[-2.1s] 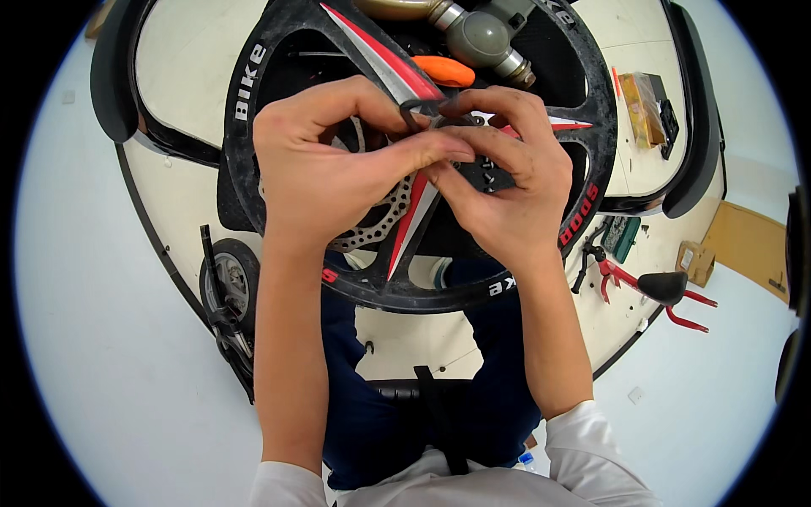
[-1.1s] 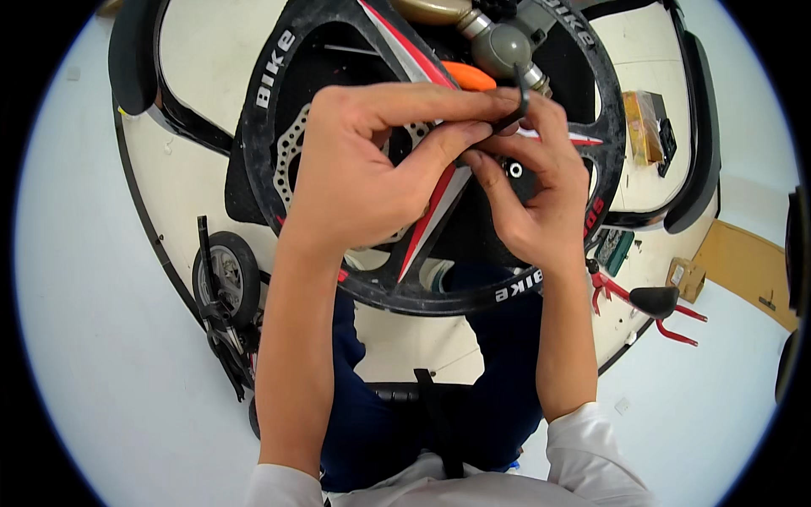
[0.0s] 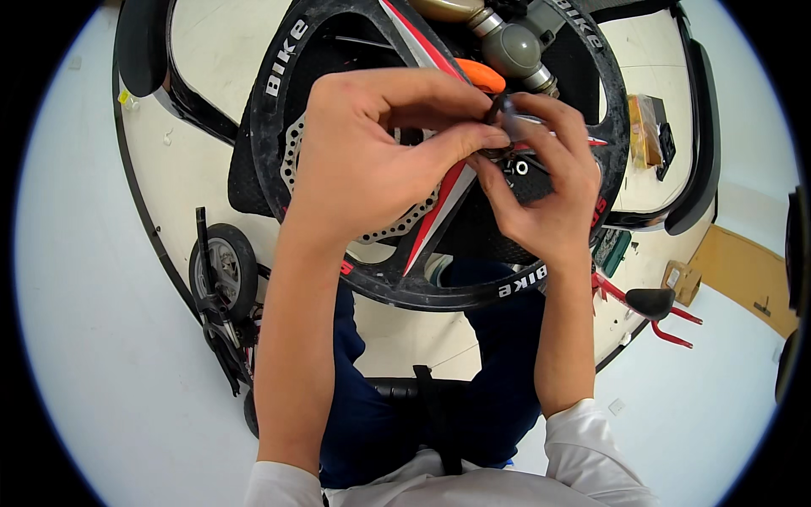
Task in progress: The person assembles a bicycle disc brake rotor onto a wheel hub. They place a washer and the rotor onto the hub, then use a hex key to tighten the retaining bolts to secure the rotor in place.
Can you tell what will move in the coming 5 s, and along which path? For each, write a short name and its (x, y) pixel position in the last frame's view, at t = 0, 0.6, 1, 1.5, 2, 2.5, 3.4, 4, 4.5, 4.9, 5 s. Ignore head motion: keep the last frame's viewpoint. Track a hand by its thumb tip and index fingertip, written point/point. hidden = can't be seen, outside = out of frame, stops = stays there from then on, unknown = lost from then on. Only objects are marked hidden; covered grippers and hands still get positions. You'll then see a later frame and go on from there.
black L-shaped hex key: (495, 109) (495, 100) (406, 61) (404, 63) (406, 65) (408, 68) (412, 78) (426, 138) (449, 152) (528, 170) (526, 163)
left hand: (476, 135)/(480, 107) (490, 134)/(475, 112) (442, 82)/(417, 73) (433, 77)/(414, 68) (443, 81)/(424, 74) (453, 83)/(428, 75) (450, 80)/(435, 79) (470, 167)/(460, 156) (485, 174)/(474, 151) (498, 175)/(509, 153) (500, 173)/(507, 151)
right hand: (484, 159)/(499, 131) (476, 166)/(484, 147) (469, 171)/(465, 147) (468, 167)/(468, 147) (474, 169)/(470, 138) (469, 175)/(467, 146) (485, 169)/(480, 146) (538, 186)/(544, 172) (493, 179)/(496, 161) stops

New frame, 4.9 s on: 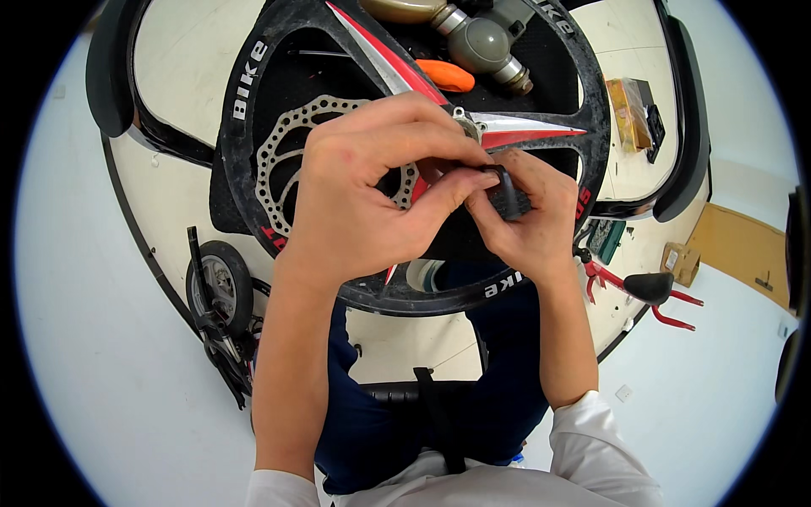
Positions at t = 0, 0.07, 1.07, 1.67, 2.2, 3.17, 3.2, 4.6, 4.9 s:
black L-shaped hex key: (494, 170) (492, 162) (504, 176) (508, 150) (496, 166) (396, 75) (396, 75) (411, 78) (410, 84)
left hand: (464, 177)/(471, 154) (465, 175)/(469, 152) (491, 185)/(481, 154) (483, 176)/(478, 140) (477, 177)/(497, 151) (421, 107)/(413, 75) (421, 105)/(413, 75) (430, 110)/(420, 88) (428, 106)/(423, 86)

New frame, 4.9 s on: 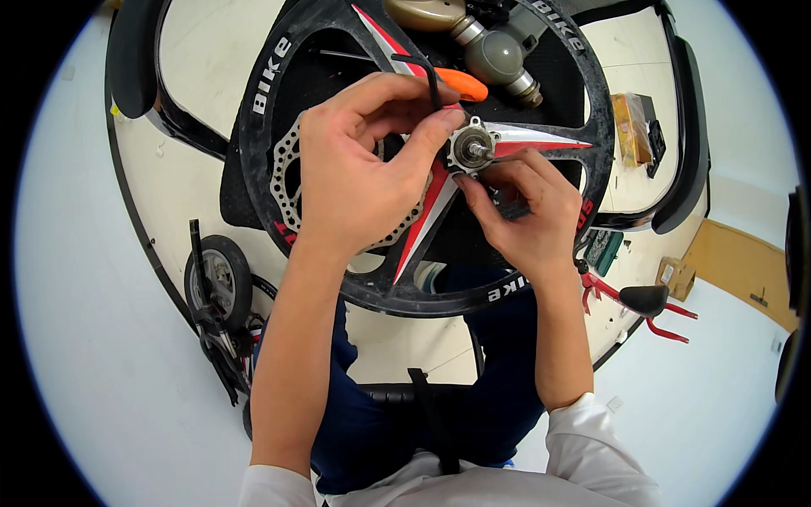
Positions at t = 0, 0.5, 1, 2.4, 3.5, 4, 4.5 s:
black L-shaped hex key: (435, 91) (438, 96) (437, 93) (498, 171) (456, 119) (452, 109) (444, 92)
left hand: (451, 113)/(447, 94) (453, 125)/(450, 106) (453, 126)/(450, 107) (478, 181)/(482, 155) (469, 148)/(461, 111) (468, 143)/(460, 106) (457, 129)/(440, 112)
right hand: (469, 183)/(489, 178) (473, 185)/(490, 169) (477, 173)/(493, 166) (481, 183)/(489, 169) (478, 189)/(483, 169) (480, 187)/(485, 168) (518, 188)/(525, 172)

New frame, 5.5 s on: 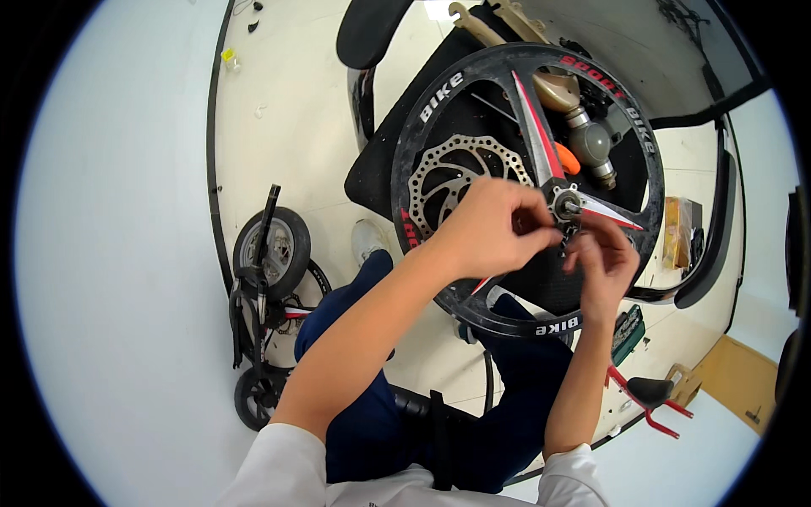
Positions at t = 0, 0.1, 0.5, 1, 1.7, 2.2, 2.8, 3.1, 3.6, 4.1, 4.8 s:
black L-shaped hex key: (583, 206) (584, 210) (590, 226) hidden hidden hidden hidden hidden hidden hidden hidden
perforated steel disc brake rotor: (470, 196) (470, 196) (465, 199) (453, 206) (532, 237) (537, 240) (552, 243) (559, 245) (599, 263) (547, 212) (550, 206)
left hand: (548, 235)/(541, 227) (540, 256)/(535, 244) (461, 147)/(456, 132) (448, 135)/(443, 149) (548, 220)/(525, 177) (536, 209)/(528, 171) (519, 168)/(551, 181) (518, 174)/(543, 177) (561, 269)/(587, 256) (492, 203)/(520, 203) (514, 184)/(506, 176)
right hand: (576, 233)/(576, 220) (553, 239)/(557, 230) (584, 232)/(583, 242) (595, 224)/(581, 241) (554, 244)/(556, 240) (564, 244)/(565, 236) (581, 245)/(582, 239) (591, 246)/(592, 240) (607, 246)/(627, 207) (605, 217)/(598, 205) (606, 210)/(605, 201)

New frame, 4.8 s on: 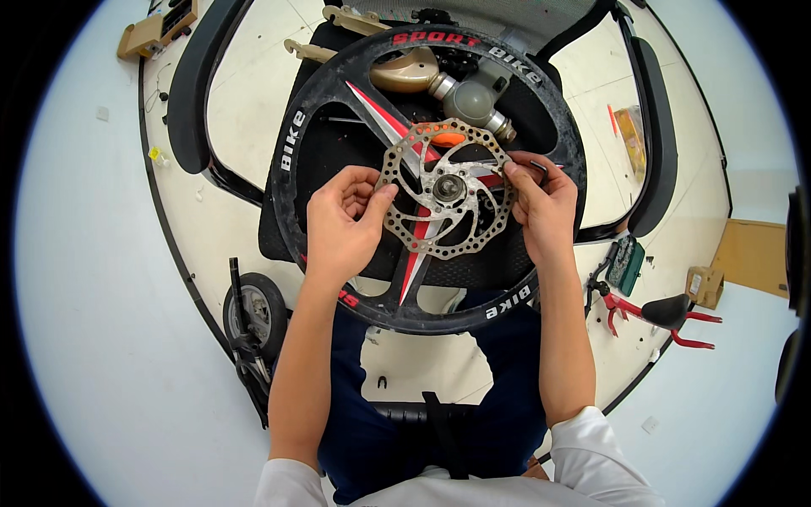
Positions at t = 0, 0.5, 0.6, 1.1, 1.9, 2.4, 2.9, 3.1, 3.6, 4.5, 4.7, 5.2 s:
left hand: (392, 189)/(384, 183) (389, 174)/(382, 167) (388, 174)/(381, 167) (426, 178)/(404, 170) (382, 178)/(381, 174) (384, 176)/(383, 176) (390, 157)/(388, 156) stops
right hand: (508, 166)/(507, 156) (511, 178)/(511, 172) (510, 176)/(510, 171) (509, 168)/(508, 167) (508, 166)/(508, 164) (508, 168)/(507, 163) (510, 184)/(514, 184) (511, 183)/(515, 183) stops

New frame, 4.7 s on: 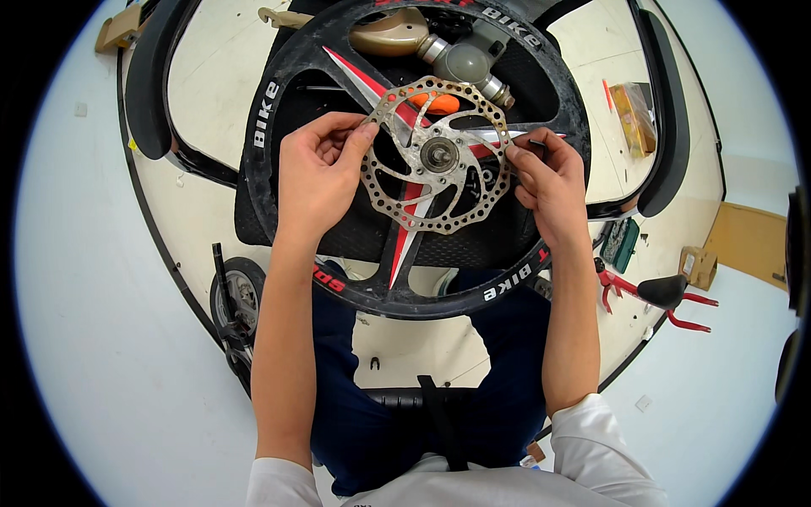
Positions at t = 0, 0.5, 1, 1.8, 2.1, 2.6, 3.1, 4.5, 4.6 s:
black L-shaped hex key: (536, 147) (534, 147) (532, 147) (533, 146) (531, 146) (539, 165) hidden hidden hidden
right hand: (511, 149)/(513, 148) (509, 149)/(513, 147) (508, 149)/(511, 149) (508, 147)/(511, 148) (506, 148)/(509, 149) (518, 168)/(515, 165) (501, 189)/(501, 179) (468, 176)/(470, 157) (470, 178)/(471, 159)

